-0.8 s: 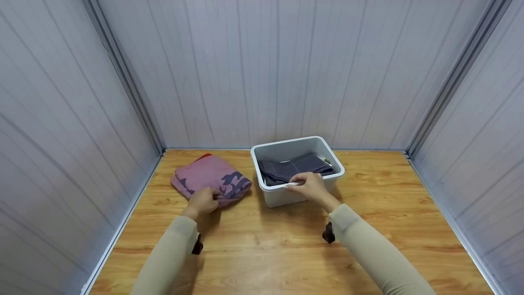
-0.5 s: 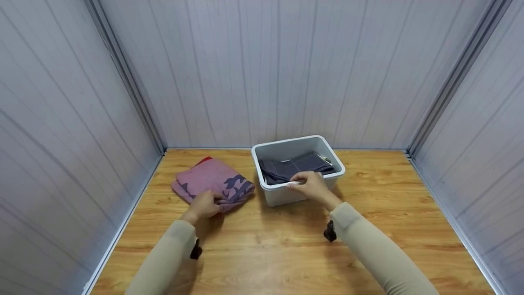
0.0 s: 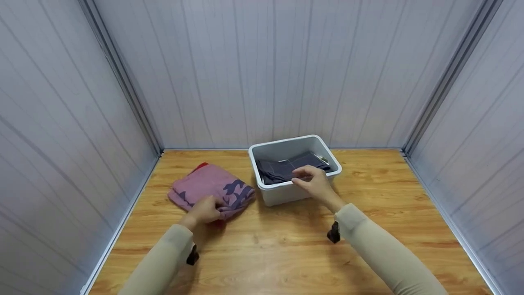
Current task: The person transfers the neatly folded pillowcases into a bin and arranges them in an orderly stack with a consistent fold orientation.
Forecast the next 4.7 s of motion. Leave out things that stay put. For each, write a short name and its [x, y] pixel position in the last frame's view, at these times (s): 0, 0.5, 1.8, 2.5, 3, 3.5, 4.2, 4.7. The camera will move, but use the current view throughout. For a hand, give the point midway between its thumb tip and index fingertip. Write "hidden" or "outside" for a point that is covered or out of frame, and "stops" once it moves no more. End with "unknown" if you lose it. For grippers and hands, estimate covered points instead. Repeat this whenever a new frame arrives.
folded pink patterned and red pillowcases: [211, 189] [212, 194] [219, 214] stops
left hand: [223, 213] [225, 218] [241, 226] [218, 197] [203, 194] [198, 197] stops
right hand: [290, 176] [287, 194] [275, 216] [266, 213] [261, 215] [258, 215] [250, 217] [247, 212]

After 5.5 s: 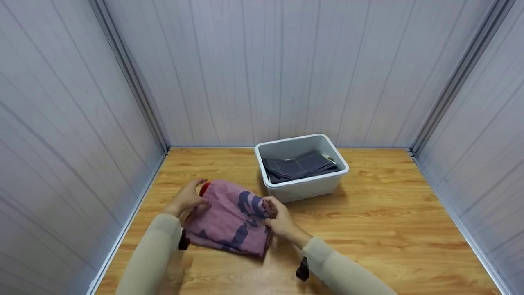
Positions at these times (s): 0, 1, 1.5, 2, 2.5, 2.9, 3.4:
folded pink patterned and red pillowcases: [229, 216] [243, 218] [255, 217] [257, 217] [258, 209] [260, 198] [268, 187]
left hand: [206, 189] [215, 192] [218, 194] [223, 203] [222, 196] [223, 186] [228, 176]
right hand: [260, 212] [276, 208] [290, 202] [293, 203] [294, 197] [298, 188] [308, 178]

